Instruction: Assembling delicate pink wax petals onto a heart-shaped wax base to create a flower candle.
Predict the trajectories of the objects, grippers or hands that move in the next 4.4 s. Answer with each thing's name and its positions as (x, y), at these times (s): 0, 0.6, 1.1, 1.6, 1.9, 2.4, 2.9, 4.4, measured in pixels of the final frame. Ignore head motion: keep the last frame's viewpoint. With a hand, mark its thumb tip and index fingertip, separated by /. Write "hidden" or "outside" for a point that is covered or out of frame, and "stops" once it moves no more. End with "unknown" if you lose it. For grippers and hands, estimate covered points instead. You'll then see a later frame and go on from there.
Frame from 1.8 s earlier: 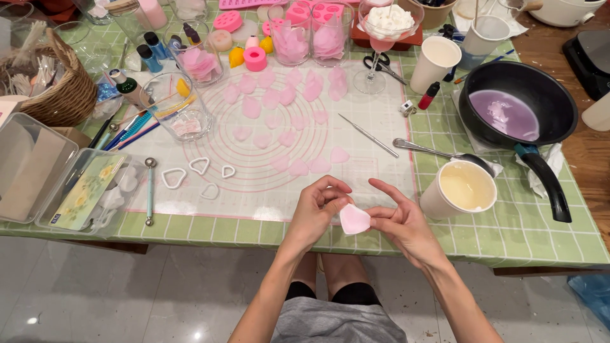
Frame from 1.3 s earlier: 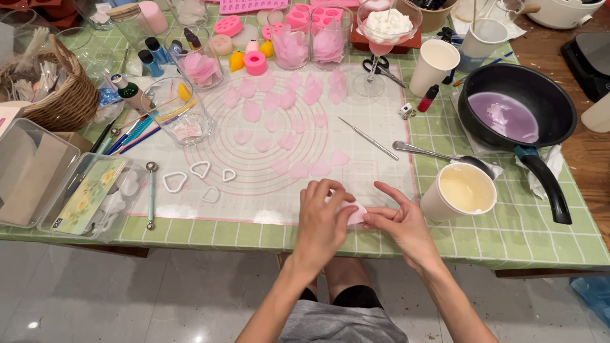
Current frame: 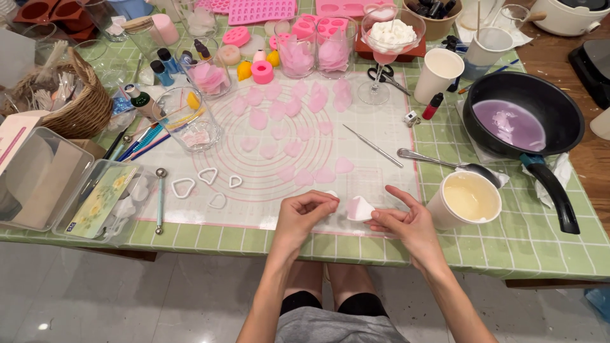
pink wax petal: (353, 208) (340, 202) (350, 195) (351, 204) (352, 195) (346, 194) (257, 167) (248, 159)
left hand: (333, 206)/(335, 203) (336, 201)/(336, 202) (346, 208)/(350, 201) (350, 200)/(342, 201) (336, 193)/(336, 192) (337, 198)/(332, 196) (251, 165)/(248, 169) (244, 156)/(238, 158)
right hand: (377, 214)/(388, 188) (378, 216)/(385, 192) (355, 214)/(353, 192) (354, 217)/(343, 211) (355, 210)/(348, 202) (349, 202)/(344, 193) (358, 197)/(355, 183) (365, 213)/(374, 195)

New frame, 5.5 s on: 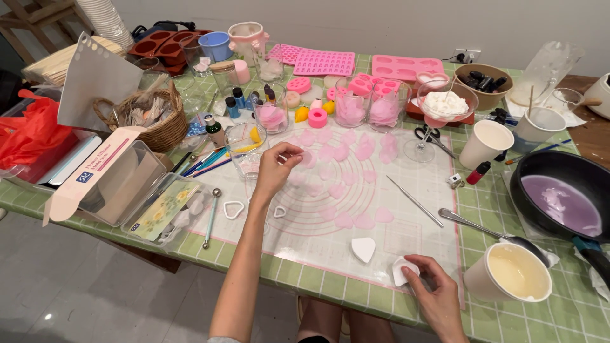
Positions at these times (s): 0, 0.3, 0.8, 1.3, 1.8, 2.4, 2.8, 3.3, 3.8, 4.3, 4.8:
white petal veiner mold half (concave): (404, 272) (404, 271) (409, 269) (426, 263) (418, 251) (414, 252) (414, 253) (415, 253) (415, 252) (414, 251) (420, 247)
pink wax petal: (305, 157) (311, 163) (302, 180) (299, 196) stops
pink wax petal: (328, 212) (328, 212) (328, 212) (328, 212) hidden hidden hidden hidden hidden (321, 216) (418, 245)
left hand: (301, 158)/(301, 154) (307, 162)/(310, 158) (298, 178)/(299, 170) (296, 193)/(295, 188) (327, 205)/(335, 200) (329, 202)/(332, 198) (324, 206)/(333, 198) (327, 209)/(333, 200) (331, 209)/(331, 208) (322, 207)/(327, 203) (414, 240)/(413, 222)
right hand: (404, 271)/(406, 260) (404, 271)/(405, 260) (410, 272)/(417, 253) (429, 264)/(432, 246) (424, 251)/(420, 238) (420, 250)/(415, 238) (420, 251)/(415, 239) (420, 251)/(416, 238) (424, 251)/(417, 238) (430, 252)/(418, 237) (439, 252)/(425, 236)

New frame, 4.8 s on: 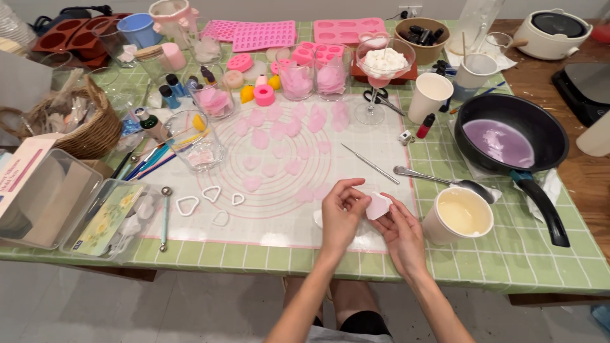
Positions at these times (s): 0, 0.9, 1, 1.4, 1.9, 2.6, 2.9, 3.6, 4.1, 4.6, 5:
white petal veiner mold half (convex): (319, 218) (319, 218) (319, 218) (319, 218) (319, 218) (319, 218) (319, 218) (319, 218) (326, 214) (335, 204) (362, 206)
left hand: (371, 201)/(368, 184) (372, 201)/(369, 188) (374, 202)/(369, 188) (373, 202)/(366, 188) (374, 203)/(368, 187) (375, 206)/(364, 187) (376, 206)/(365, 187) (370, 203)/(365, 190) (335, 227)/(328, 200) (328, 212)/(331, 189) (366, 221)/(360, 192)
right hand: (396, 207)/(382, 195) (393, 209)/(382, 195) (397, 206)/(382, 194) (398, 207)/(383, 196) (388, 210)/(381, 196) (396, 207)/(382, 196) (387, 210)/(381, 196) (383, 214)/(377, 201) (383, 211)/(377, 198) (375, 204)/(367, 194) (372, 206)/(364, 194)

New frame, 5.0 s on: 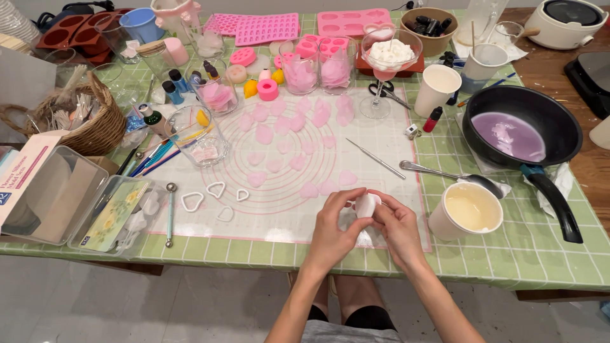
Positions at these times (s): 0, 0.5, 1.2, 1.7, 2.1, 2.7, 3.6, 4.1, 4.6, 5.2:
white petal veiner mold half (concave): (375, 203) (374, 203) (374, 208) (360, 216) (361, 224) (358, 224) (354, 221) (352, 218) (351, 216) (352, 221)
white petal veiner mold half (convex): (365, 205) (366, 204) (368, 209) (360, 209) (361, 218) (357, 218) (354, 216) (352, 213) (350, 209) (351, 215)
left hand: (369, 220)/(364, 191) (370, 217)/(363, 194) (367, 222)/(373, 194) (361, 221)/(360, 200) (358, 224)/(363, 211) (358, 224)/(356, 215) (355, 220)/(353, 215) (353, 215)/(346, 215) (351, 212)/(348, 206) (360, 220)/(358, 212)
right hand: (376, 204)/(368, 191) (378, 206)/(369, 195) (376, 208)/(369, 197) (362, 229)/(366, 204) (359, 229)/(366, 217) (358, 234)/(361, 218) (360, 222)/(358, 216) (359, 218)/(357, 213) (350, 223)/(355, 194) (357, 227)/(367, 198)

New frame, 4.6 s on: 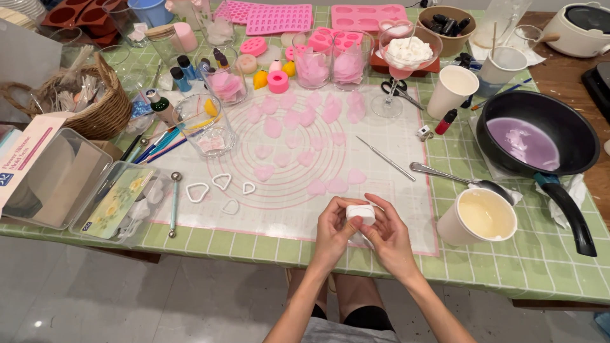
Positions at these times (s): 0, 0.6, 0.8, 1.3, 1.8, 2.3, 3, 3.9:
white petal veiner mold half (convex): (360, 212) (361, 217) (359, 219) (357, 219) (365, 206) (362, 213) hidden (309, 221)
left hand: (361, 215)/(358, 208) (369, 223)/(368, 215) (367, 224)/(365, 216) (365, 224)/(364, 217) (373, 218)/(364, 194) (368, 220)/(365, 195) (330, 216)/(326, 197) (354, 211)/(357, 200)
right hand: (359, 226)/(365, 196) (365, 229)/(377, 201) (364, 230)/(377, 209) (364, 231)/(378, 213) (364, 222)/(376, 190) (377, 212)/(369, 198) (381, 209)/(370, 197) (376, 215)/(369, 201)

